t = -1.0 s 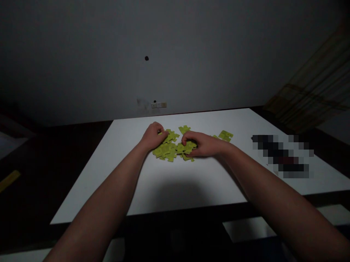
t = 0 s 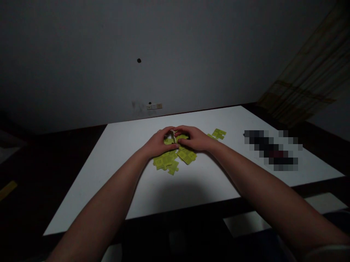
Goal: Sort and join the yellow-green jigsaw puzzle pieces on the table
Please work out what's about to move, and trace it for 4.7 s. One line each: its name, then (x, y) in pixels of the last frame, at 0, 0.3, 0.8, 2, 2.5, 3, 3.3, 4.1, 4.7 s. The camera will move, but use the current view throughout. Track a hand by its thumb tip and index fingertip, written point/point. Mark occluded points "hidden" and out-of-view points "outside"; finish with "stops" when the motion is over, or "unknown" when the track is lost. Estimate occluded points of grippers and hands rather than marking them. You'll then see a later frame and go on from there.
yellow-green jigsaw piece: hidden hidden hidden (170, 150) (175, 146) (184, 129) (187, 135) hidden hidden
bunch of yellow-green jigsaw pieces: (175, 138) (175, 135) (169, 136) (169, 145) (169, 145) (169, 145) (169, 145) hidden hidden
left hand: (179, 147)/(177, 129) (174, 137)/(172, 136) (166, 129)/(161, 127) (158, 129)/(156, 129) (164, 135)/(164, 134) stops
right hand: (179, 141)/(171, 132) (182, 132)/(177, 130) (180, 138)/(178, 138) (177, 144)/(174, 138) (177, 149)/(167, 145) (184, 131)/(177, 126) (188, 135)/(184, 131) (168, 159)/(166, 154) (183, 132)/(183, 137)

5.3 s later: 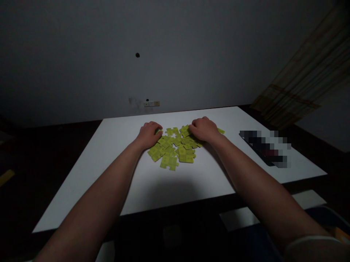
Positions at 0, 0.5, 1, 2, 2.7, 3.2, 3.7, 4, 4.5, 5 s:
left hand: (161, 132)/(161, 130) (161, 133)/(162, 130) (160, 131)/(162, 130) (160, 132)/(161, 130) (161, 132)/(161, 130) (161, 132)/(161, 130) (152, 128)/(157, 125) (158, 134)/(154, 126) (156, 134)/(154, 126) (158, 132)/(159, 122)
right hand: (191, 125)/(193, 129) (186, 128)/(184, 126) (171, 148)/(165, 144) (170, 149)/(167, 150) (169, 162)/(161, 155) (171, 151)/(166, 148) (172, 147)/(172, 151) (173, 143)/(170, 142) (175, 143)/(171, 144) (175, 142)/(171, 141)

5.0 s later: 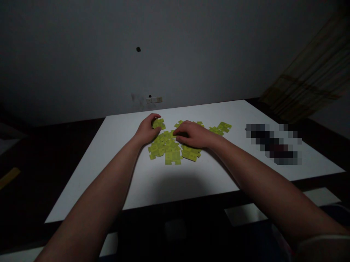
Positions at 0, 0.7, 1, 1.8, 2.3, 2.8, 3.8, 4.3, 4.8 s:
yellow-green jigsaw piece: (159, 124) (167, 132) (167, 132) (161, 125) (162, 128) stops
left hand: (160, 128)/(160, 118) (168, 124)/(168, 127) (168, 125)/(168, 127) (161, 123)/(160, 119) (162, 127)/(163, 123) (162, 127)/(163, 123) (163, 129)/(164, 125) stops
right hand: (177, 138)/(173, 137) (179, 131)/(174, 131) (180, 131)/(175, 129) (179, 133)/(176, 132) (178, 135)/(175, 132) (178, 140)/(176, 133) (179, 139)/(175, 135) stops

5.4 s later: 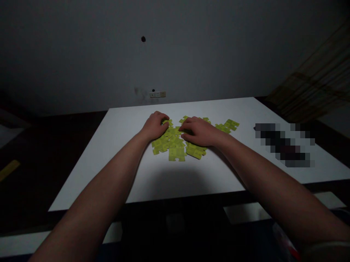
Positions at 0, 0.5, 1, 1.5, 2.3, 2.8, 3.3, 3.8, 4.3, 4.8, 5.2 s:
yellow-green jigsaw piece: (167, 122) (167, 123) (167, 122) (166, 121) (169, 126) (166, 124) (166, 123) (166, 122) (182, 124) (178, 124) (177, 124)
left hand: (167, 124)/(169, 120) (168, 124)/(169, 120) (169, 123)/(170, 119) (166, 123)/(169, 118) (173, 135)/(175, 128) (166, 125)/(170, 124) (168, 127)/(171, 124) (169, 126)/(172, 121) (180, 128)/(177, 126) (177, 127)/(174, 124) (177, 126)/(172, 124)
right hand: (182, 136)/(179, 132) (182, 135)/(178, 132) (182, 135)/(178, 132) (183, 134)/(178, 130) (187, 130)/(179, 126) (189, 126)/(180, 123) (187, 120)/(182, 119) (188, 124)/(183, 111) (185, 117)/(184, 114) (185, 138)/(189, 132) (185, 139)/(188, 130)

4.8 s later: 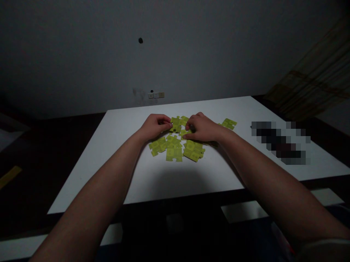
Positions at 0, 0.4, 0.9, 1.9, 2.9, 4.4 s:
yellow-green jigsaw piece: (176, 124) (175, 124) (169, 121) (166, 122) (169, 122) (170, 121)
yellow-green jigsaw piece: hidden hidden (186, 130) (186, 130) (175, 129) (176, 130)
left hand: (175, 127)/(171, 124) (174, 127)/(170, 124) (165, 118)/(170, 116) (172, 125)/(170, 115) (172, 126)/(174, 119) (173, 126)/(174, 120)
right hand: (183, 138)/(187, 132) (182, 140)/(185, 130) (183, 135)/(185, 128) (183, 133)/(183, 128) (181, 133)/(180, 132) (181, 132)/(176, 125)

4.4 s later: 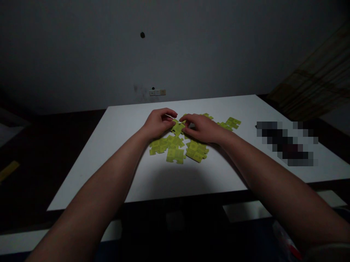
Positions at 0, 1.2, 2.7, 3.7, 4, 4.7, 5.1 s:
yellow-green jigsaw piece: (172, 119) (171, 118) (172, 120) (174, 123) (174, 124) stops
yellow-green jigsaw piece: (178, 128) (199, 118) hidden hidden hidden hidden hidden
left hand: (176, 124)/(177, 117) (170, 116)/(172, 114) (172, 118)/(174, 116) stops
right hand: (184, 130)/(178, 123) (199, 117)/(200, 112) (185, 116)/(188, 119) (185, 119)/(188, 124) (184, 120)/(187, 125) (183, 124)/(187, 128) (183, 124)/(187, 129)

